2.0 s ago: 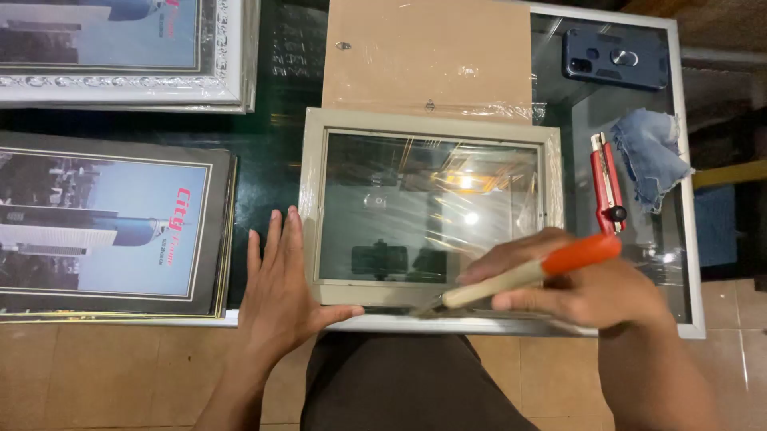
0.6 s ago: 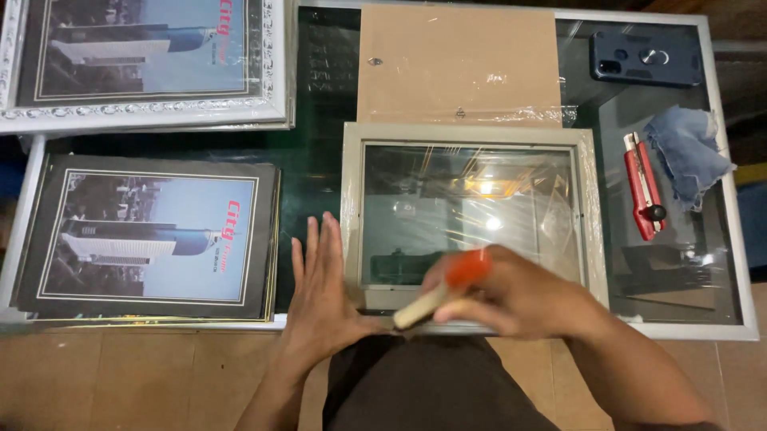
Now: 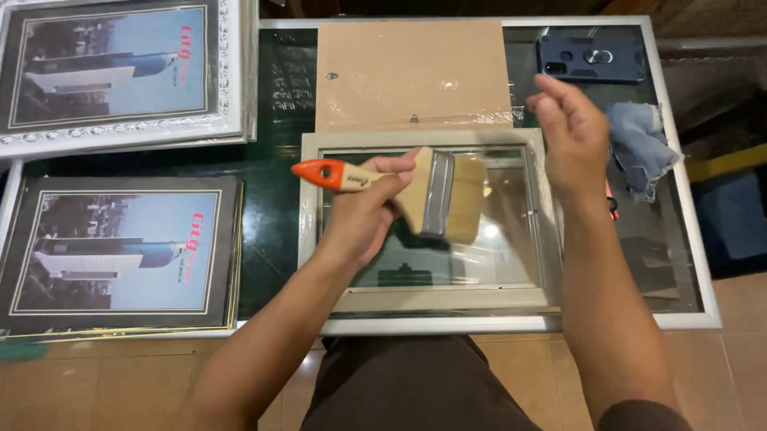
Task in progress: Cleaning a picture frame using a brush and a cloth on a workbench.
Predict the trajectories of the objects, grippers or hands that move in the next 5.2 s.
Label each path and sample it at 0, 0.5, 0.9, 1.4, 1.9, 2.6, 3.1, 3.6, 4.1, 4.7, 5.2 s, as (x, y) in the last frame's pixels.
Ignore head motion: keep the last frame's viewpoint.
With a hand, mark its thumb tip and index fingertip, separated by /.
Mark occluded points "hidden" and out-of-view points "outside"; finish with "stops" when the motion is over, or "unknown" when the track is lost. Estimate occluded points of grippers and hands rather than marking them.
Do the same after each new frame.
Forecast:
wide paintbrush with orange-tipped wooden handle: (398, 189) (464, 160) (311, 150) (479, 188) (370, 208) (475, 238) (333, 180) (388, 285) (444, 260) (488, 230) (526, 180)
left hand: (406, 177)/(410, 164) (482, 156)/(485, 147) (319, 151)/(329, 139) (499, 185)/(505, 175) (378, 209)/(390, 198) (485, 240)/(498, 227) (345, 186)/(350, 166) (399, 305)/(412, 285) (423, 281)/(474, 271) (474, 241)/(519, 230) (516, 185)/(564, 180)
right hand: (544, 100)/(539, 78) (559, 104)/(533, 97) (546, 109)/(522, 104) (549, 110)/(527, 104) (534, 113)/(523, 105) (522, 120)/(519, 108) (525, 120)/(520, 108) (522, 120)/(520, 109) (523, 120)/(520, 110) (575, 98)/(537, 98) (604, 101)/(542, 95)

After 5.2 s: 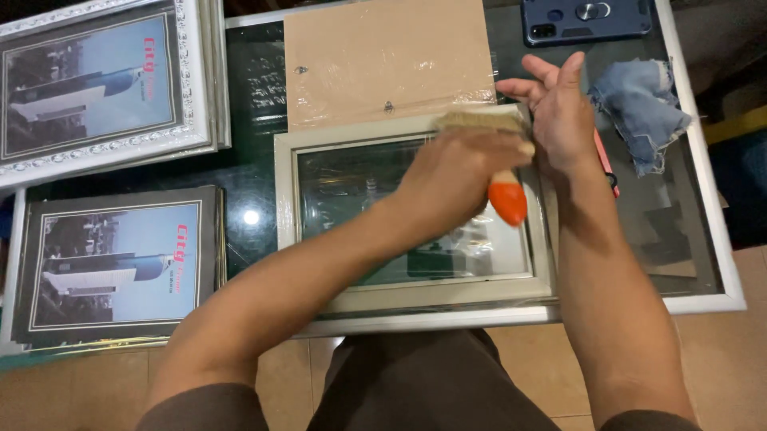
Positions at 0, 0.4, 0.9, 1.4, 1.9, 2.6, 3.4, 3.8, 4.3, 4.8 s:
wide paintbrush with orange-tipped wooden handle: (494, 162) (499, 224) (427, 146) (259, 157) (446, 236) (301, 244) (336, 254) (317, 164) (520, 105) (316, 235)
left hand: (484, 168)/(535, 159) (523, 225)/(528, 214) (435, 139)/(433, 137) (273, 153)/(267, 151) (451, 239)/(453, 236) (316, 264)/(295, 221) (335, 324)/(266, 239) (352, 318)/(273, 238) (346, 319)/(273, 241) (351, 314)/(273, 237)
right hand: (583, 61)/(522, 60) (582, 61)/(524, 59) (530, 70)/(514, 64) (519, 77)/(509, 70) (505, 89)/(506, 72) (305, 267)/(314, 259) (322, 282)/(304, 252) (292, 167)/(283, 145) (502, 113)/(490, 96) (290, 239)/(289, 207)

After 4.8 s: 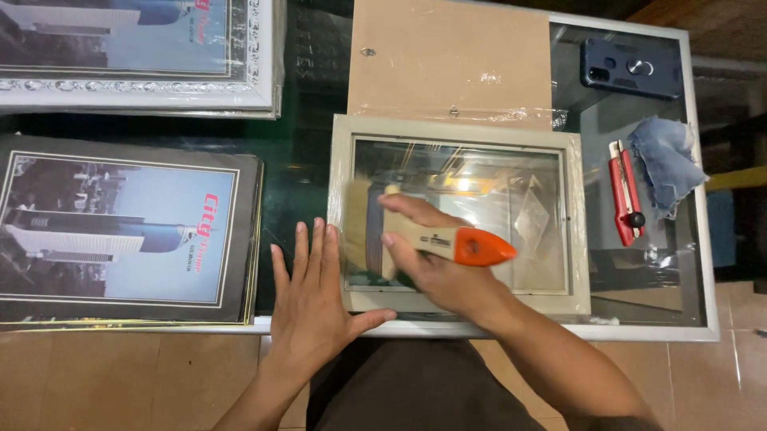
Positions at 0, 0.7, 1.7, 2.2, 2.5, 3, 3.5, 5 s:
wide paintbrush with orange-tipped wooden handle: (413, 237) (550, 246) (580, 203) (526, 178) (510, 286) (453, 268) (455, 270) (576, 204)
right hand: (388, 237)/(381, 202) (519, 236)/(511, 200) (571, 212)/(566, 183) (521, 190)/(516, 161) (510, 301)/(479, 273) (450, 285)/(421, 261) (441, 285)/(420, 248) (554, 199)/(537, 185)

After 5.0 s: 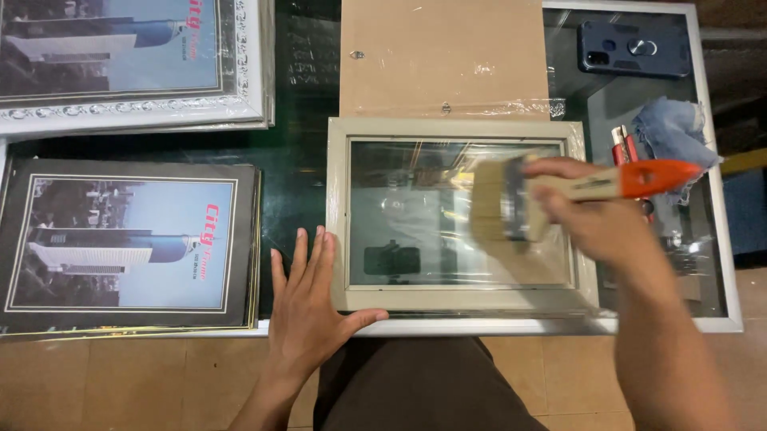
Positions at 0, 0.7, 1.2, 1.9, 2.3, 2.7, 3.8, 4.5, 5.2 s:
wide paintbrush with orange-tipped wooden handle: (563, 192) (442, 143) (667, 124) (639, 246) (396, 140) (438, 238) (409, 234) (525, 210) (572, 157)
left hand: (385, 317)/(328, 236) (387, 314)/(328, 234) (382, 317)/(327, 234) (383, 316)/(325, 234) (387, 316)/(305, 232) (386, 316)/(313, 229) (386, 316)/(319, 228) (387, 316)/(319, 230) (386, 314)/(328, 231)
right hand: (540, 188)/(523, 175) (422, 141)/(406, 127) (646, 114)/(644, 91) (600, 246)/(574, 228) (376, 137)/(377, 107) (420, 259)/(400, 231) (375, 239)/(384, 202) (485, 204)/(490, 168) (531, 156)/(531, 129)

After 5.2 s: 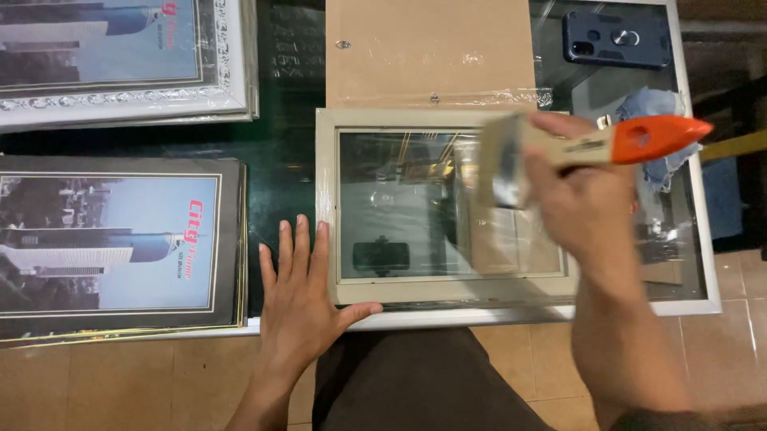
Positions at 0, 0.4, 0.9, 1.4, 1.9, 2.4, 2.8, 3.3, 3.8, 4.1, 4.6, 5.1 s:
wide paintbrush with orange-tipped wooden handle: (569, 152) (546, 139) (572, 172) (607, 265) (525, 294) (476, 282) (427, 236) (386, 226) (414, 271) (439, 207) (517, 149) (437, 141)
left hand: (380, 309)/(321, 225) (381, 307)/(322, 224) (378, 309)/(322, 225) (378, 309)/(322, 225) (376, 310)/(322, 227) (376, 309)/(320, 229) (376, 308)/(317, 228) (376, 306)/(293, 222) (426, 285)/(417, 202) (445, 201)/(433, 183) (527, 147)/(520, 141) (448, 143)/(447, 134)
right hand: (528, 151)/(529, 123) (525, 137)/(520, 112) (557, 179)/(551, 155) (604, 283)/(577, 256) (524, 317)/(493, 288) (510, 287)/(442, 279) (438, 237)/(393, 226) (399, 215)/(350, 219) (428, 285)/(405, 262) (573, 103)/(568, 79) (609, 96)/(573, 79) (600, 99)/(571, 81)

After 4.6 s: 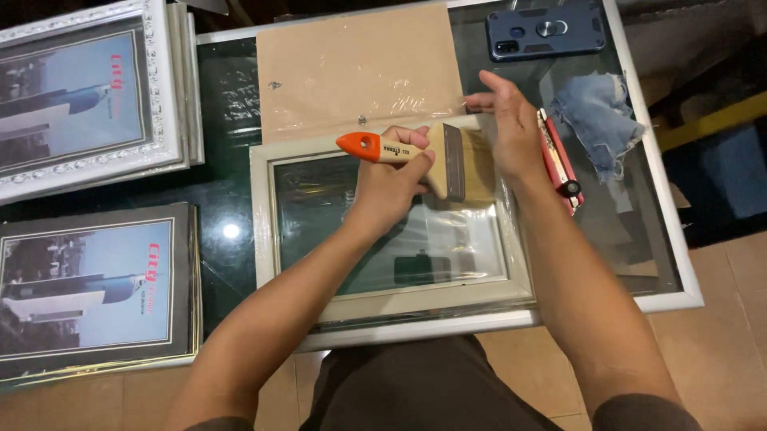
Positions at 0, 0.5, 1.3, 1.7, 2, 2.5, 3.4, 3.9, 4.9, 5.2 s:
wide paintbrush with orange-tipped wooden handle: (422, 157) (334, 165) (229, 164) (322, 164) (342, 170) (249, 121) (431, 241) (329, 256) (308, 266) (281, 245)
left hand: (431, 153)/(423, 148) (347, 164)/(341, 156) (230, 168)/(232, 157) (313, 171)/(321, 156) (339, 182)/(346, 163) (267, 109)/(269, 90) (442, 240)/(437, 235) (343, 256)/(337, 251) (304, 276)/(310, 263) (278, 241)/(285, 242)
right hand: (506, 88)/(481, 75) (499, 92)/(483, 77) (494, 91)/(480, 81) (491, 93)/(480, 81) (490, 94)/(479, 83) (484, 95)/(476, 84) (493, 89)/(483, 76) (492, 91)/(483, 79) (486, 93)/(479, 80) (486, 94)/(481, 78)

